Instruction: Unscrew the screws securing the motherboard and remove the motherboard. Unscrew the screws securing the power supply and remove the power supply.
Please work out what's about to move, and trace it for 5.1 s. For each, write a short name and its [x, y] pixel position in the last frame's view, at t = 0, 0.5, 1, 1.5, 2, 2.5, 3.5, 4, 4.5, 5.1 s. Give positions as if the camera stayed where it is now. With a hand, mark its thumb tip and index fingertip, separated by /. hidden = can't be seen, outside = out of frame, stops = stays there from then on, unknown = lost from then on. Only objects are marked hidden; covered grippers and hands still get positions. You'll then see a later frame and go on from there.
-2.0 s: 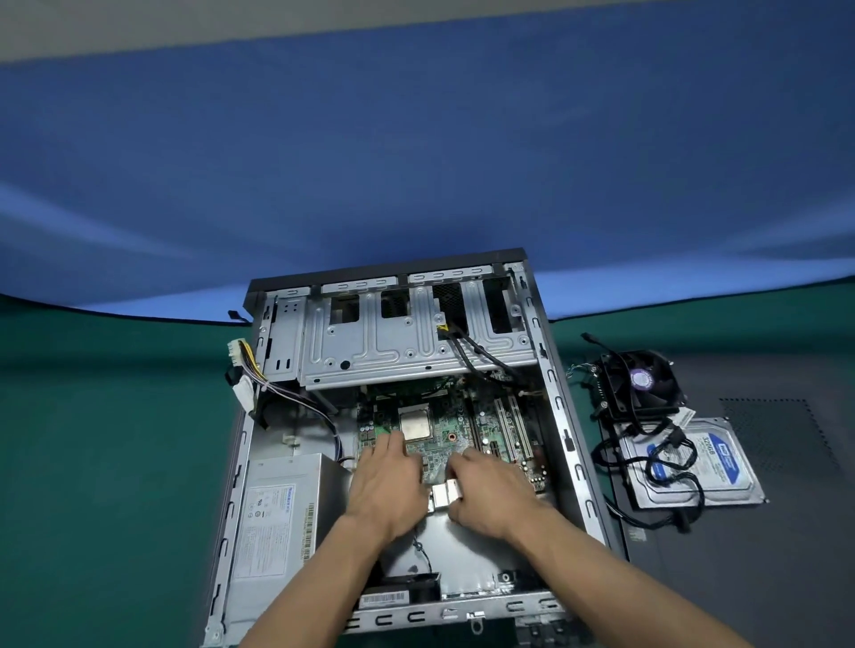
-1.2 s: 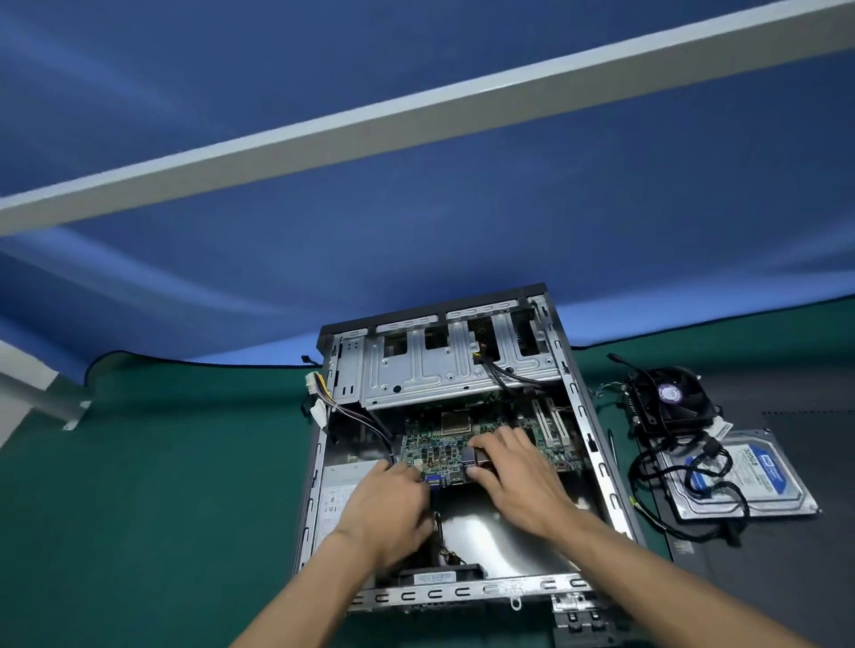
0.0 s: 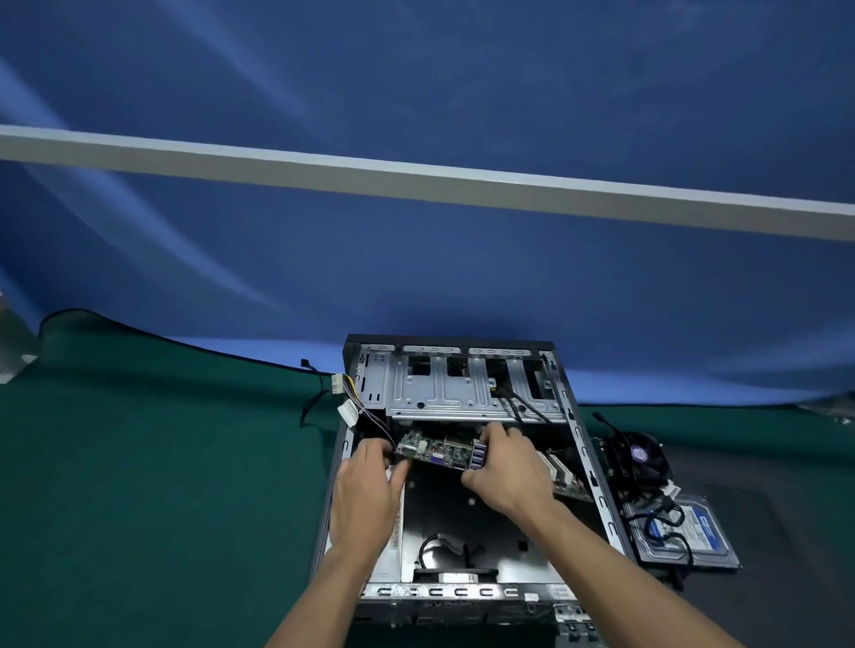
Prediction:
green motherboard: [478, 457] [476, 448] [511, 343] [598, 413] [772, 473] [802, 423] [768, 520] stops
green and yellow screwdriver: hidden hidden hidden hidden [611, 588] [611, 588] [611, 588] [611, 588] [610, 581] [583, 530]
left hand: [404, 457]/[393, 449] [400, 470]/[403, 456] [398, 372]/[429, 404] [531, 379]/[519, 374] [808, 429]/[851, 431] outside/[839, 440] [649, 498]/[643, 504] [645, 498]/[641, 501] [621, 494]/[624, 494] [473, 543]/[484, 518]
right hand: [464, 470]/[481, 438] [486, 411]/[492, 393] [557, 307]/[546, 297] [721, 425]/[704, 419] [810, 332]/[809, 388] [836, 411]/[851, 423] [728, 537]/[717, 508] [656, 523]/[654, 522] [600, 563]/[604, 577] [545, 527]/[568, 560]

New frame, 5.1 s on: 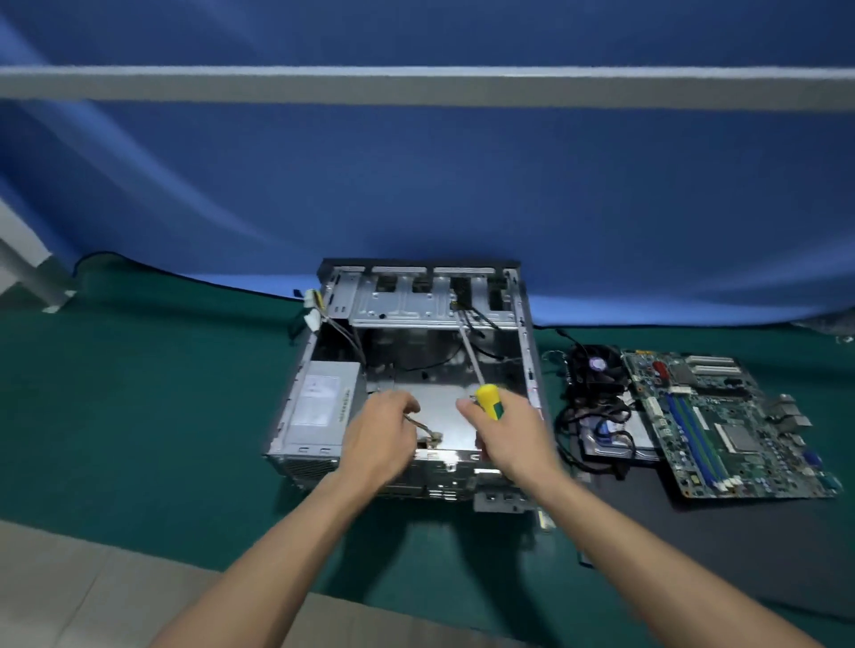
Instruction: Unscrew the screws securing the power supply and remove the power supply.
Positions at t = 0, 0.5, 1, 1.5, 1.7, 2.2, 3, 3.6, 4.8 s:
green and yellow screwdriver: [489, 399] [386, 436] [372, 457] [330, 562] [338, 568] [328, 572] [327, 571] [308, 582] [303, 579]
left hand: [402, 417]/[418, 400] [327, 452]/[352, 406] [318, 460]/[357, 420] [312, 483]/[328, 488] [324, 478]/[335, 480] [333, 479]/[333, 474] [334, 478]/[339, 472] [335, 476]/[336, 477] [332, 478]/[332, 481]
right hand: [457, 398]/[475, 426] [372, 446]/[377, 458] [360, 448]/[358, 464] [319, 548]/[312, 584] [324, 555]/[320, 584] [316, 558]/[310, 582] [316, 559]/[309, 580] [319, 543]/[275, 570] [310, 547]/[271, 569]

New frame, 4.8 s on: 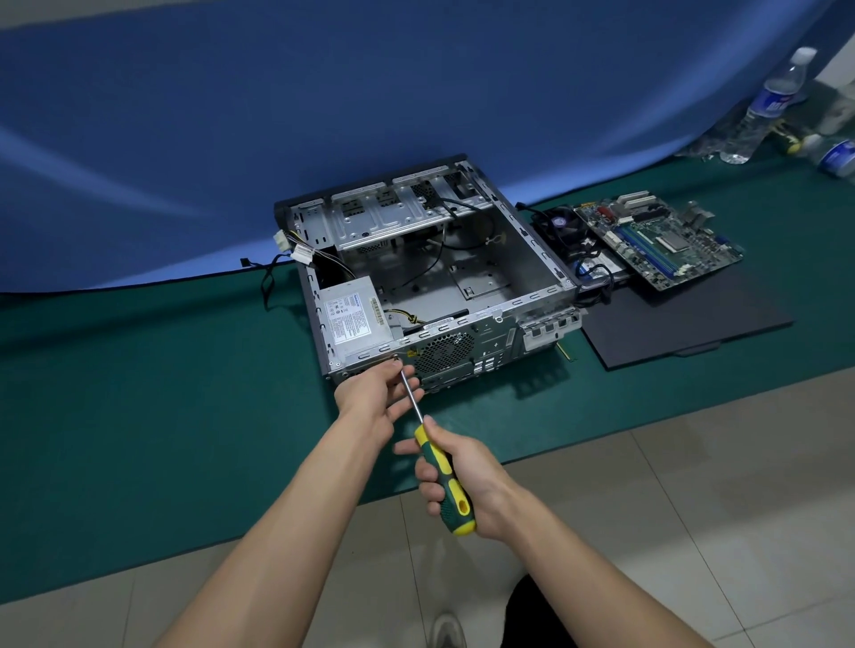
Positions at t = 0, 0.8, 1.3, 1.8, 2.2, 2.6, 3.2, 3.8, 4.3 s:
left hand: [402, 369]/[405, 370] [400, 366]/[408, 366] [412, 367]/[423, 377] [404, 368]/[424, 377] [408, 374]/[429, 385] [403, 372]/[426, 383] [414, 373]/[421, 389] [405, 371]/[418, 378] [403, 357]/[408, 359]
right hand: [420, 418]/[392, 453] [416, 406]/[412, 447] [423, 402]/[425, 439] [422, 428]/[413, 462] [419, 422]/[408, 467] [421, 437]/[409, 469] [413, 444]/[428, 463] [415, 436]/[407, 462] [416, 443]/[444, 454]

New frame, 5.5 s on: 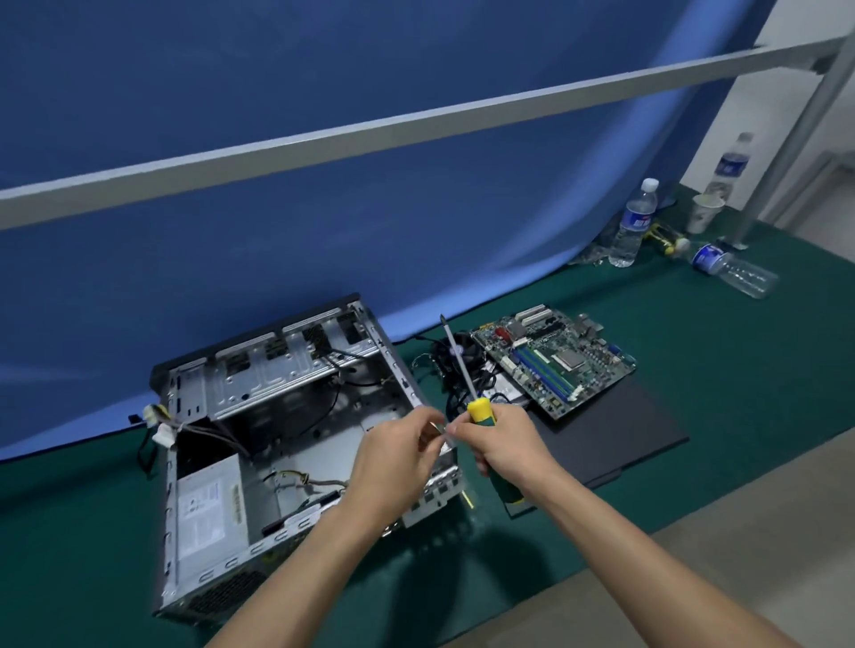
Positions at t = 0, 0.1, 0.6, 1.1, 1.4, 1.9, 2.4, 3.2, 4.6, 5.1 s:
green and yellow screwdriver: [482, 414] [497, 400] [441, 384] [422, 383] [431, 373] [417, 419] outside outside outside outside
left hand: [443, 434]/[445, 416] [424, 416]/[426, 391] [373, 430]/[374, 444] [375, 435]/[373, 447] [377, 433]/[374, 447] [363, 438]/[378, 438] [208, 587]/[227, 581] [192, 626]/[200, 610] [181, 619]/[206, 647] [197, 635]/outside
right hand: [449, 426]/[458, 438] [468, 411]/[475, 419] [431, 395]/[441, 399] [426, 390]/[430, 391] [426, 382]/[433, 386] [413, 408]/[416, 436] [254, 647]/outside outside outside outside

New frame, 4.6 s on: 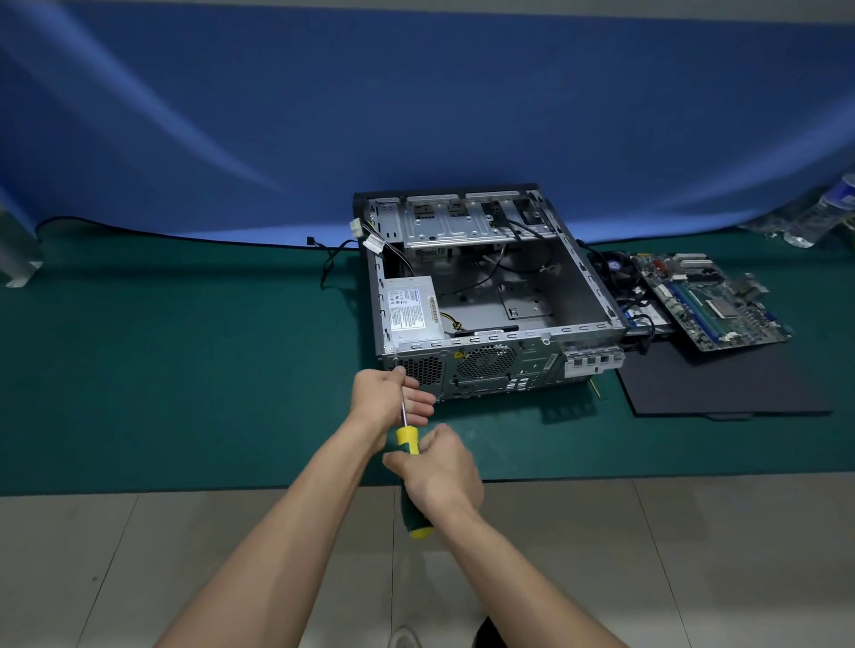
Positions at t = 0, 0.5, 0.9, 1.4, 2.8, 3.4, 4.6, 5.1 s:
green and yellow screwdriver: [409, 442] [403, 440] [405, 440] [402, 447] [445, 432] [493, 404] [658, 266] [585, 279]
left hand: [399, 367]/[417, 390] [408, 382]/[404, 397] [408, 382]/[413, 398] [402, 376]/[419, 395] [403, 363]/[406, 365] [404, 356]/[408, 360] [614, 256]/[607, 267] [588, 276]/[593, 279]
right hand: [387, 450]/[417, 459] [378, 437]/[387, 465] [379, 438]/[390, 458] [393, 439]/[379, 462] [444, 455]/[446, 454] [482, 413]/[494, 427] [637, 279]/[645, 281] [577, 281]/[576, 291]

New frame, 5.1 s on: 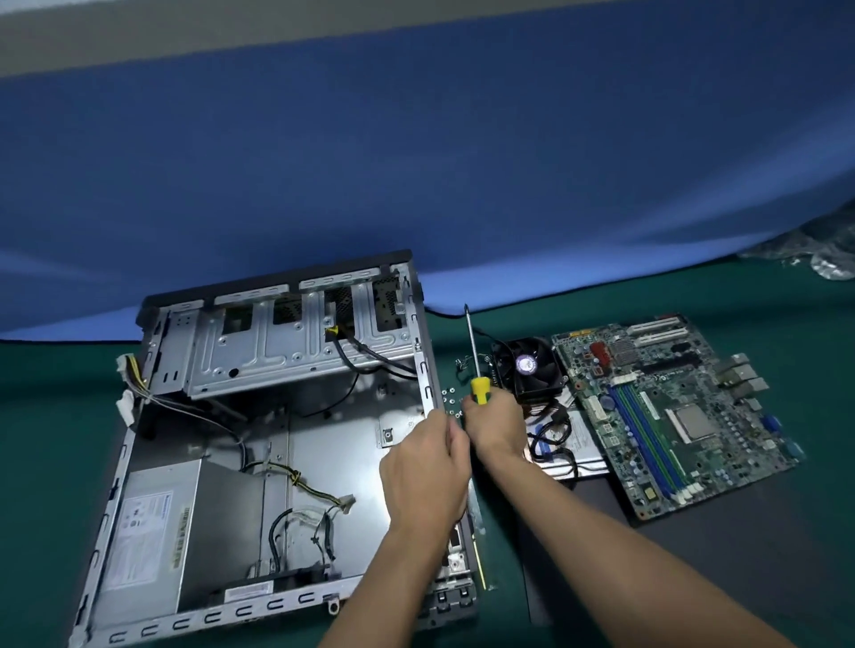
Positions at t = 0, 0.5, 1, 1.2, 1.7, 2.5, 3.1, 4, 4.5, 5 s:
green and yellow screwdriver: [481, 390] [471, 390] [498, 413] [481, 465] outside outside outside outside outside outside
small silver screw: hidden hidden hidden hidden hidden [231, 638] [234, 639] [233, 638] [238, 635] [257, 622]
left hand: [448, 432]/[445, 450] [446, 427]/[439, 449] [445, 413]/[446, 449] [412, 456]/[437, 464] outside outside/[232, 640] outside/[258, 638] outside/[256, 638] [257, 638]/outside [260, 630]/outside
right hand: [468, 396]/[468, 408] [466, 399]/[468, 406] [483, 417]/[472, 425] [469, 462]/[451, 475] outside outside outside outside outside outside

